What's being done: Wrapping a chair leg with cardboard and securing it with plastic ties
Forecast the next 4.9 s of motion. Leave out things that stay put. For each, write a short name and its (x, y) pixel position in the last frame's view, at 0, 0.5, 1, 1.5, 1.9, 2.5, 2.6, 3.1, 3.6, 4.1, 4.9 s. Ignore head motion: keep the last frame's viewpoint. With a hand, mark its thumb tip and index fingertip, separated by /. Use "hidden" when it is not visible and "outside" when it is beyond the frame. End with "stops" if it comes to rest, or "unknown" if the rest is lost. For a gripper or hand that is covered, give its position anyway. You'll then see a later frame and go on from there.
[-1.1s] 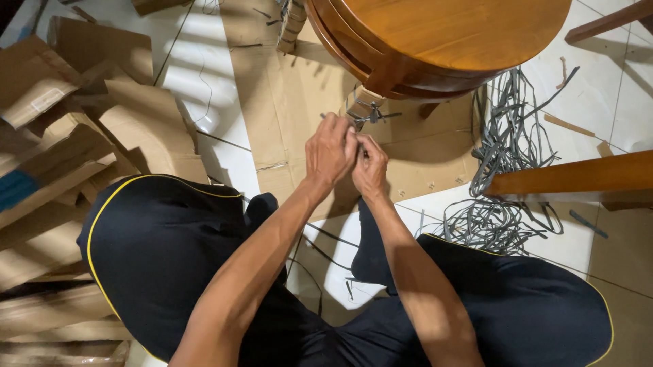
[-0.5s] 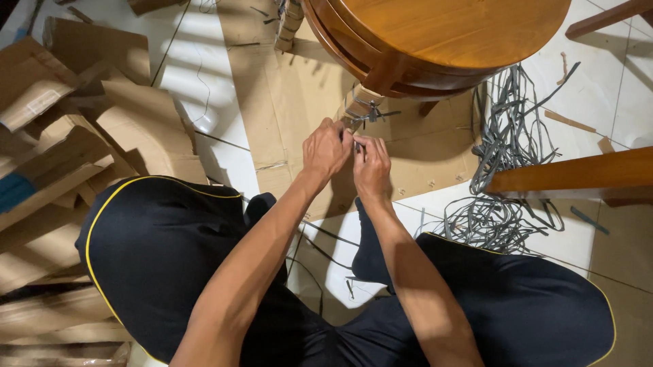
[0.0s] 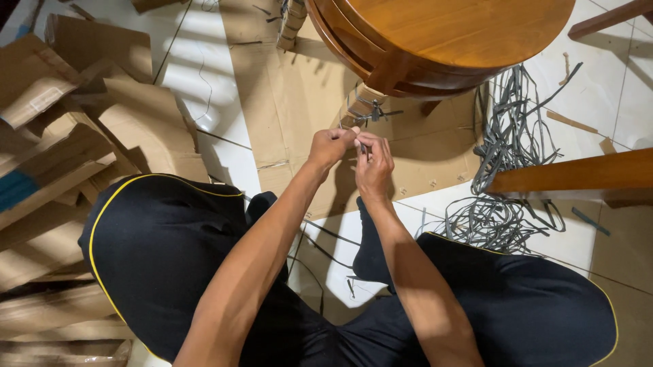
dark gray plastic tie: (360, 144) (361, 132) (363, 131) (354, 124) (346, 130) (348, 126) (350, 128) (349, 122) (350, 127) (346, 131) (350, 127)
left hand: (357, 133)/(356, 138) (345, 129)/(345, 128) (336, 127)/(338, 126) (328, 125)/(331, 125) (322, 125)/(323, 127) (344, 127)/(340, 131) (346, 129)/(343, 133) stops
right hand: (356, 140)/(357, 142) (380, 134)/(377, 133) (390, 134)/(381, 134) (391, 130)/(385, 128) (384, 114)/(383, 116) (367, 116)/(372, 111) (372, 113)/(377, 109) (365, 131)/(370, 130) (357, 137)/(355, 134) (345, 148)/(341, 146) (350, 134)/(356, 130)

